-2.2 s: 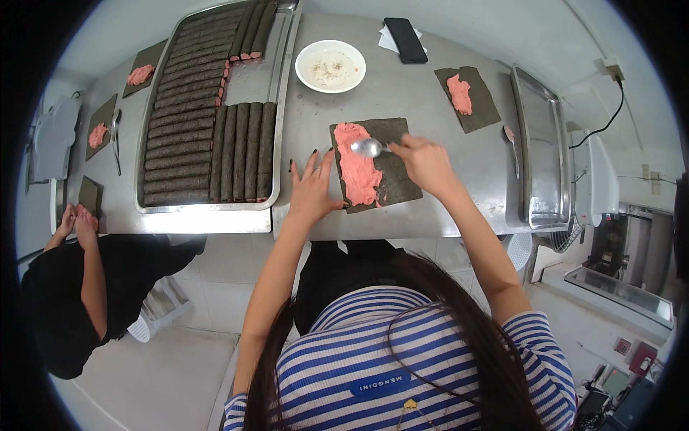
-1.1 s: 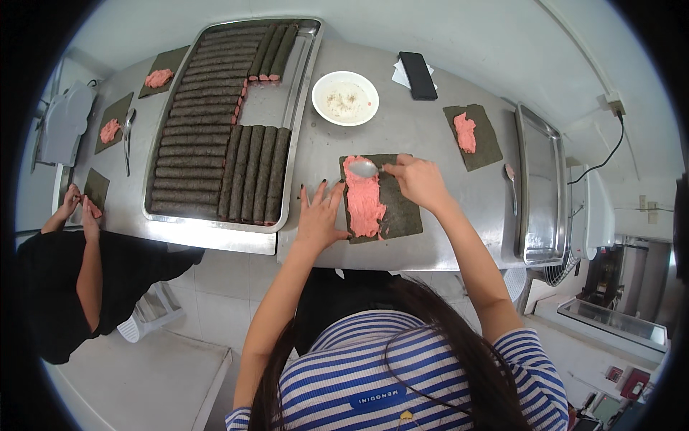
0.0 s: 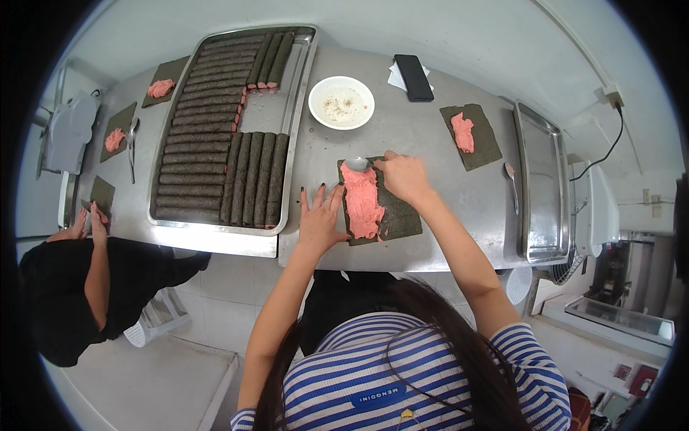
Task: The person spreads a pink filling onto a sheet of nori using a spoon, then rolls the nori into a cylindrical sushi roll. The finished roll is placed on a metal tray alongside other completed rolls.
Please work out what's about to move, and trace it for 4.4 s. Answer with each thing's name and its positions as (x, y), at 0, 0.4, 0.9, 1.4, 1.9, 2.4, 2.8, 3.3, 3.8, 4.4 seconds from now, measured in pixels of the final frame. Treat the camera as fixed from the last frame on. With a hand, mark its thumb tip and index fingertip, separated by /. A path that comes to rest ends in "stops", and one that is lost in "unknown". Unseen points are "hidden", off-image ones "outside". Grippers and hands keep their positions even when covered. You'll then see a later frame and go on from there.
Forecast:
metal spoon: (362, 164) (384, 160) (375, 201) (372, 213) (368, 201) (365, 163) (365, 204) (386, 215) (369, 231) (370, 228)
right hand: (391, 169)/(382, 165) (409, 171)/(398, 164) (408, 209)/(393, 202) (405, 222)/(388, 216) (397, 207)/(386, 199) (394, 177)/(383, 168) (397, 215)/(386, 208) (414, 234)/(403, 224) (390, 255)/(387, 239) (400, 237)/(393, 230)

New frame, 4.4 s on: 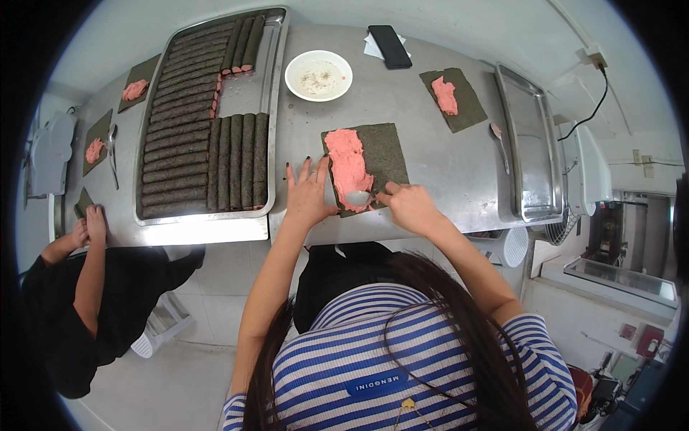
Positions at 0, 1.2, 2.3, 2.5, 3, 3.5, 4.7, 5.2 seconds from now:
metal spoon: (362, 198) (369, 200) (369, 214) (357, 207) (356, 207) (385, 196) (365, 163) (360, 194)
right hand: (393, 204)/(385, 197) (394, 217)/(389, 205) (393, 224)/(391, 215) (384, 217)/(382, 209) (380, 225)/(382, 219) (414, 206)/(408, 199) (398, 172)/(383, 165) (396, 202)/(380, 198)

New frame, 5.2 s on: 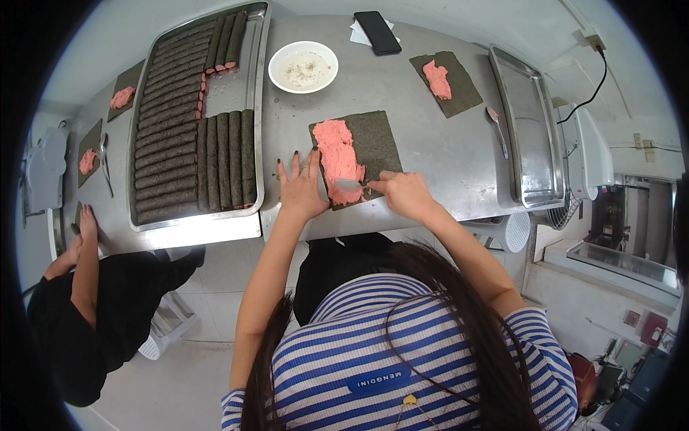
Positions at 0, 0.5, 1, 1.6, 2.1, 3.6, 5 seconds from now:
metal spoon: (352, 185) (345, 187) (344, 189) (345, 146) (354, 192) (339, 159) (336, 128)
right hand: (389, 191)/(373, 188) (378, 193)/(365, 188) (371, 185)/(365, 179) (378, 159)/(364, 151) (383, 190)/(376, 186) (368, 161)/(365, 157) (363, 137)/(358, 131)

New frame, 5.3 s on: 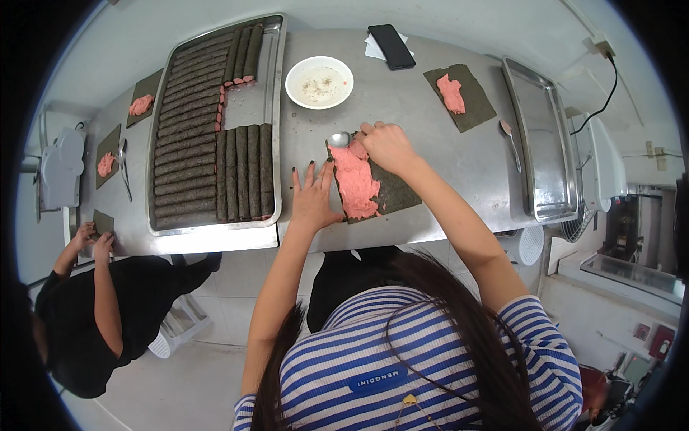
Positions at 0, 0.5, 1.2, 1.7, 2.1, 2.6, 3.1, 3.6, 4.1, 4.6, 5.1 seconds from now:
metal spoon: (343, 139) (365, 145) (379, 182) (365, 209) (367, 215) (388, 204) (362, 173) (353, 150) (354, 137) (353, 164) (343, 142)
right hand: (371, 146)/(366, 140) (397, 149)/(385, 146) (408, 190)/(398, 183) (392, 220)/(391, 211) (393, 224)/(393, 218) (416, 208)/(407, 201) (393, 173)/(381, 167) (384, 147)/(370, 143) (382, 139)/(372, 136) (376, 173)/(377, 170) (366, 146)/(367, 144)

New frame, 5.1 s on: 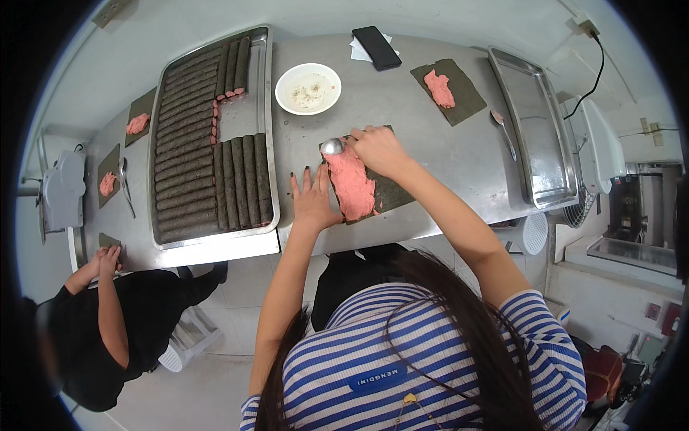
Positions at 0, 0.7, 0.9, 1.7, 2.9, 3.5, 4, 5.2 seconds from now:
metal spoon: (336, 145) (356, 139) (357, 142) (366, 195) (384, 203) (371, 189) (357, 158) (370, 151)
right hand: (359, 148)/(359, 145) (385, 142)/(372, 139) (384, 146)/(375, 143) (399, 202)/(386, 198) (413, 204)/(405, 198) (402, 188)/(390, 183) (389, 155)/(374, 151) (398, 158)/(387, 156)

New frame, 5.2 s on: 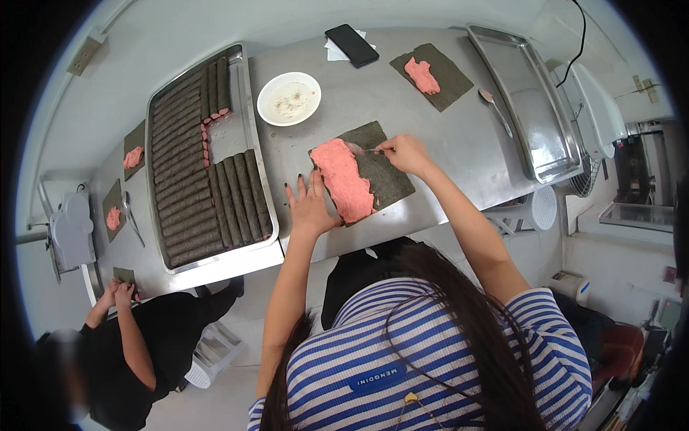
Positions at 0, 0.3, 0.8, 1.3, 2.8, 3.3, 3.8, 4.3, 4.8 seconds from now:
metal spoon: (361, 150) (374, 182) (390, 195) (386, 127) (349, 183) (363, 179) (345, 160) (349, 128) (355, 119)
right hand: (389, 152)/(379, 152) (405, 183)/(393, 182) (422, 197)/(412, 195) (398, 146)/(392, 145) (378, 198)/(370, 187) (388, 201)/(380, 189) (366, 168)/(363, 162) (382, 119)/(363, 122) (363, 109)/(349, 119)

